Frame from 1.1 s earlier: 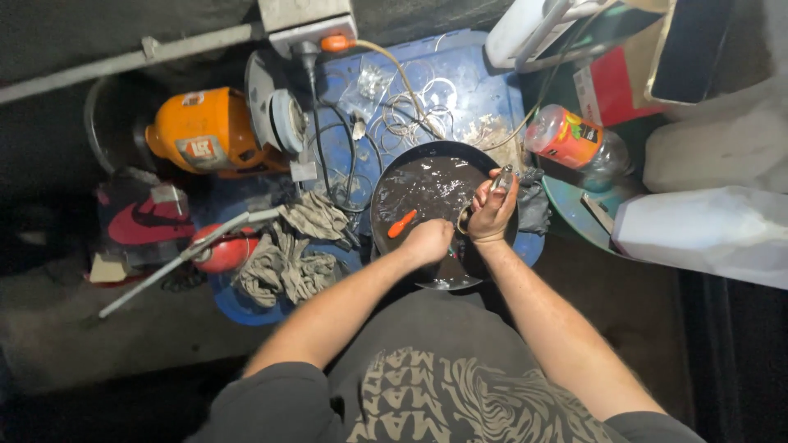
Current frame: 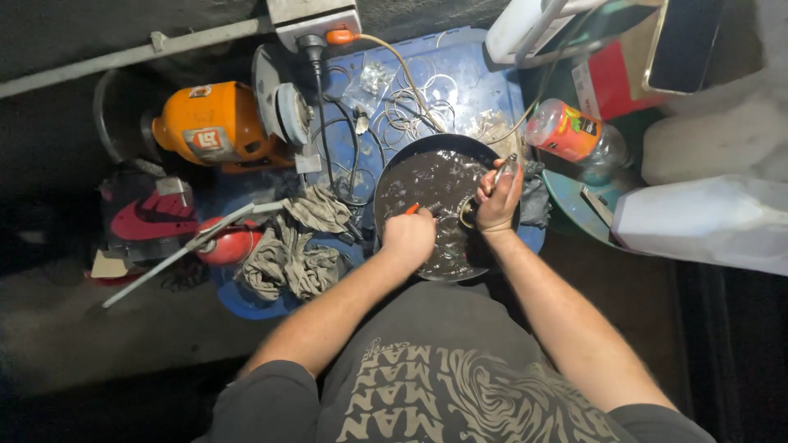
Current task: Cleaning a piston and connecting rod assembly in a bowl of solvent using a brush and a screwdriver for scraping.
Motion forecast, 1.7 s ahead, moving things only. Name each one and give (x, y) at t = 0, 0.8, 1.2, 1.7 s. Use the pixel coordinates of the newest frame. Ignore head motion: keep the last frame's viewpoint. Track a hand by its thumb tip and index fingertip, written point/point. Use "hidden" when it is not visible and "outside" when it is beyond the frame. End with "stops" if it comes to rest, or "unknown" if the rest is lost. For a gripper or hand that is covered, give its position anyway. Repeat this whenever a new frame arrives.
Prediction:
metal piston and connecting rod assembly: (488, 196) (496, 221) (498, 225) (471, 229)
left hand: (432, 225)/(421, 228) (474, 264)/(472, 208) (466, 269)/(467, 210) (456, 243)/(462, 199)
right hand: (513, 170)/(495, 162) (594, 190)/(531, 172) (582, 211)/(538, 166) (472, 245)/(490, 231)

